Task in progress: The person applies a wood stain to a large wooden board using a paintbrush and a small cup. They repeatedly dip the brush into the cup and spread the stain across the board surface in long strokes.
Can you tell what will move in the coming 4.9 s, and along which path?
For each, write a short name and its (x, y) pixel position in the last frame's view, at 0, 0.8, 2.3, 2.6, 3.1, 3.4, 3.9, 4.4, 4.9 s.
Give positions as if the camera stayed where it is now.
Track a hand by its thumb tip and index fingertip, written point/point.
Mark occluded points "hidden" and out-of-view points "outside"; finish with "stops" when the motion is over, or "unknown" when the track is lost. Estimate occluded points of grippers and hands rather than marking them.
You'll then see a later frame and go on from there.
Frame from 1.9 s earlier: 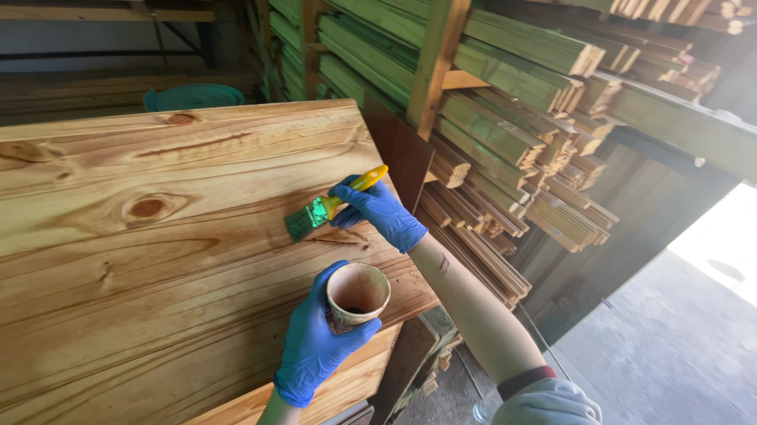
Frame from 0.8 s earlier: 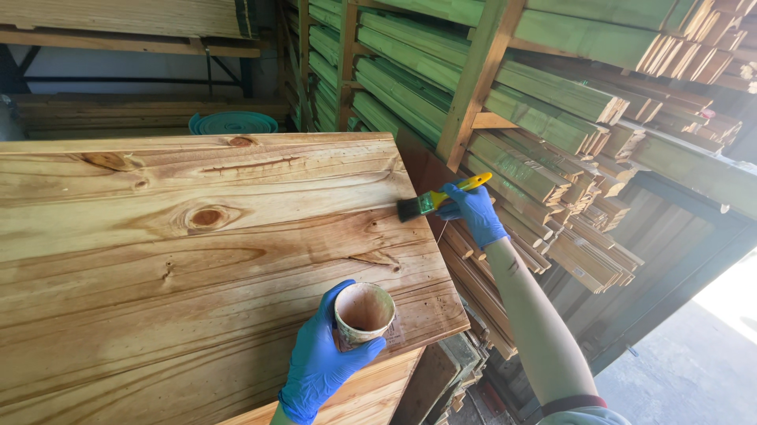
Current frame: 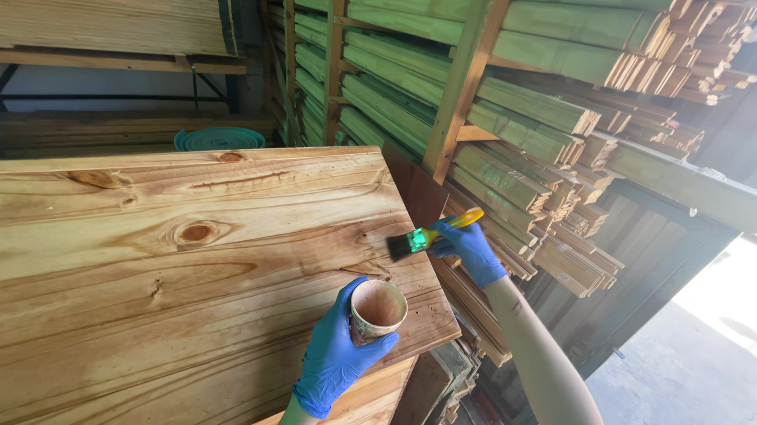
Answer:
paintbrush with yellow handle: (432, 236) (351, 237) (278, 215) (210, 229) (327, 327) outside outside outside (83, 409)
small paper cup of wood stain: (377, 312) (355, 328) (247, 360) (206, 380) outside outside outside outside outside
left hand: (394, 334)/(370, 282) (375, 353)/(341, 295) (269, 386)/(228, 325) (232, 402)/(186, 342) outside/(215, 390) outside outside outside outside
right hand: (435, 224)/(429, 227) (357, 220)/(349, 226) (280, 213)/(280, 223) (208, 222)/(210, 231) (335, 311)/(331, 314) outside/(358, 411) outside outside (89, 391)/(106, 384)

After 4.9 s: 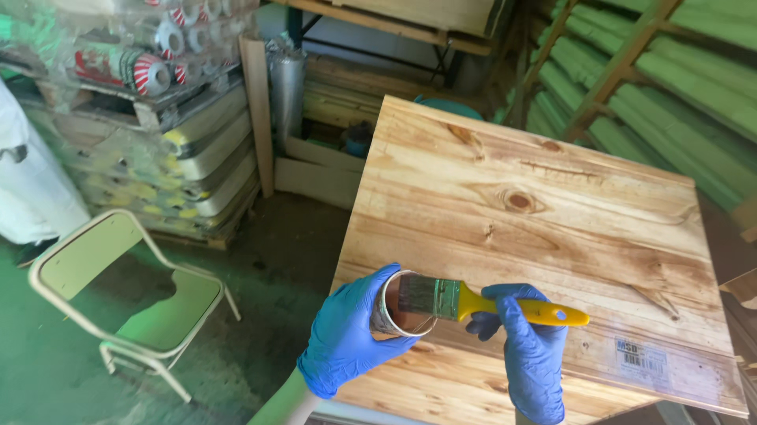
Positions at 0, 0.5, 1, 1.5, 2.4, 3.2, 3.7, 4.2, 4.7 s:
paintbrush with yellow handle: (483, 305) (478, 159) (419, 144) (460, 139) (489, 152) (498, 178) (459, 157) (449, 171) (427, 140)
small paper cup of wood stain: (403, 306) (369, 211) (359, 240) (345, 245) (341, 247) (361, 255) (359, 260) (362, 254) (357, 260)
left hand: (425, 330)/(408, 274) (389, 241)/(369, 184) (370, 267)/(360, 212) (358, 273)/(346, 216) (355, 275)/(343, 219) (373, 283)/(362, 227) (371, 287)/(359, 231) (373, 282)/(363, 226) (369, 287)/(360, 232)
right hand: (503, 297)/(489, 294) (502, 150)/(487, 151) (434, 128)/(424, 137) (469, 124)/(462, 132) (499, 139)/(490, 145) (507, 166)/(503, 169) (463, 146)/(458, 148) (456, 160)/(452, 164) (433, 127)/(426, 132)

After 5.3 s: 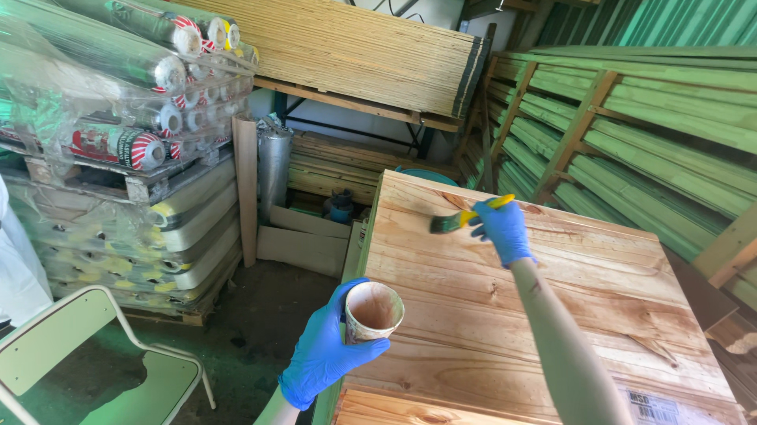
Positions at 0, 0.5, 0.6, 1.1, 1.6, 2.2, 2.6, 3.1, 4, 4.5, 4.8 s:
paintbrush with yellow handle: (470, 216) (492, 217) (438, 218) (471, 237) (585, 244) (472, 211) (478, 210) (593, 248) outside outside outside
small paper cup of wood stain: (373, 313) (404, 311) (419, 317) (445, 322) (482, 307) (472, 321) (477, 324) (529, 332) outside outside outside
left hand: (387, 341)/(372, 285) (417, 340)/(404, 284) (430, 348)/(415, 288) (460, 350)/(438, 294) (502, 331)/(478, 282) (491, 349)/(466, 296) (496, 353)/(471, 295) (548, 362)/(519, 302) outside/(647, 403) outside/(680, 413) outside/(669, 395)
right hand: (472, 206)/(470, 209) (495, 207)/(489, 211) (445, 203)/(437, 209) (478, 225)/(471, 232) (593, 232)/(585, 247) (473, 202)/(474, 214) (480, 197)/(479, 210) (598, 235)/(594, 250) outside outside (723, 419)/outside

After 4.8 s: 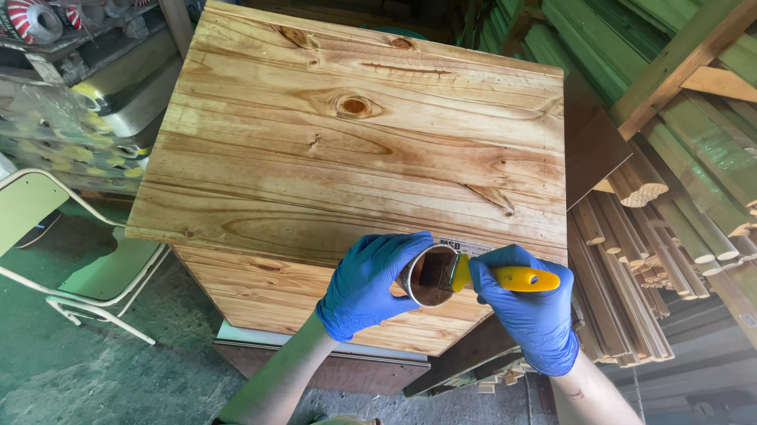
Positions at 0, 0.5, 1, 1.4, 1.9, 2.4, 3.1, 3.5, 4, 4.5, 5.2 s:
paintbrush with yellow handle: (479, 274) (499, 151) (477, 93) (555, 89) (410, 71) (390, 67) (596, 114) (439, 89) (464, 108) (555, 121) (531, 124)
small paper cup of wood stain: (429, 276) (395, 187) (380, 180) (395, 169) (356, 169) (348, 180) (416, 200) (408, 204) (412, 194) (402, 190) (440, 195)
left hand: (430, 292)/(428, 242) (415, 215)/(388, 157) (392, 207)/(377, 157) (408, 191)/(395, 146) (370, 193)/(353, 145) (362, 203)/(343, 155) (434, 223)/(412, 178) (428, 227)/(401, 177) (432, 217)/(402, 169) (420, 214)/(394, 166) (457, 219)/(436, 172)
right hand: (476, 263)/(479, 271) (514, 128)/(508, 139) (495, 73)/(486, 87) (569, 61)/(568, 93) (411, 46)/(414, 66) (394, 43)/(393, 57) (615, 99)/(601, 112) (451, 71)/(442, 78) (473, 89)/(470, 105) (571, 96)/(566, 121) (541, 105)/(535, 120)

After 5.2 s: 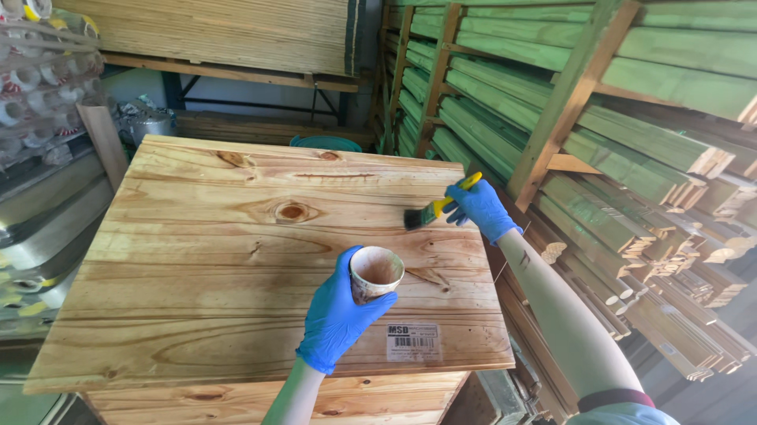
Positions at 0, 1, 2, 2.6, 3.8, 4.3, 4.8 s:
paintbrush with yellow handle: (442, 204) (457, 212) (519, 190) (501, 294) (465, 339) (474, 335) (483, 233)
small paper cup of wood stain: (375, 275) (405, 278) (410, 276) (423, 323) (426, 338) (421, 320) (385, 284)
left hand: (393, 295)/(369, 255) (425, 298)/(397, 257) (428, 298)/(404, 257) (439, 347)/(417, 292) (425, 345)/(422, 307) (431, 340)/(415, 291) (405, 305)/(375, 257)
right hand: (446, 188)/(445, 201) (460, 196)/(459, 210) (528, 178)/(521, 184) (505, 271)/(513, 283) (458, 325)/(462, 333) (475, 321)/(477, 331) (504, 213)/(500, 222)

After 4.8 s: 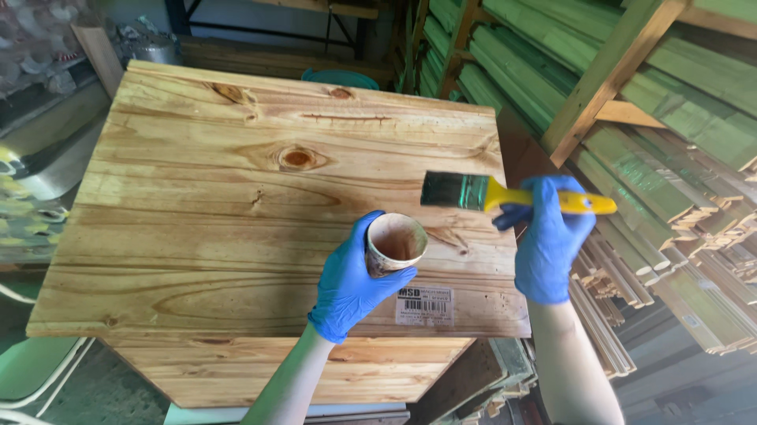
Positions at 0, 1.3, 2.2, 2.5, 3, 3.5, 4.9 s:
paintbrush with yellow handle: (511, 197) (431, 155) (477, 165) (537, 173) (500, 148) (469, 151) (446, 151)
small paper cup of wood stain: (394, 246) (374, 221) (394, 238) (399, 241) (389, 244) (373, 241) (340, 258)
left hand: (415, 269)/(384, 215) (394, 242)/(365, 198) (414, 262)/(386, 213) (417, 266)/(387, 215) (409, 270)/(377, 217) (393, 266)/(363, 214) (357, 279)/(331, 227)
right hand: (540, 175)/(532, 185) (444, 134)/(439, 146) (489, 145)/(483, 156) (549, 158)/(545, 165) (517, 129)/(512, 137) (486, 136)/(477, 143) (468, 139)/(457, 144)

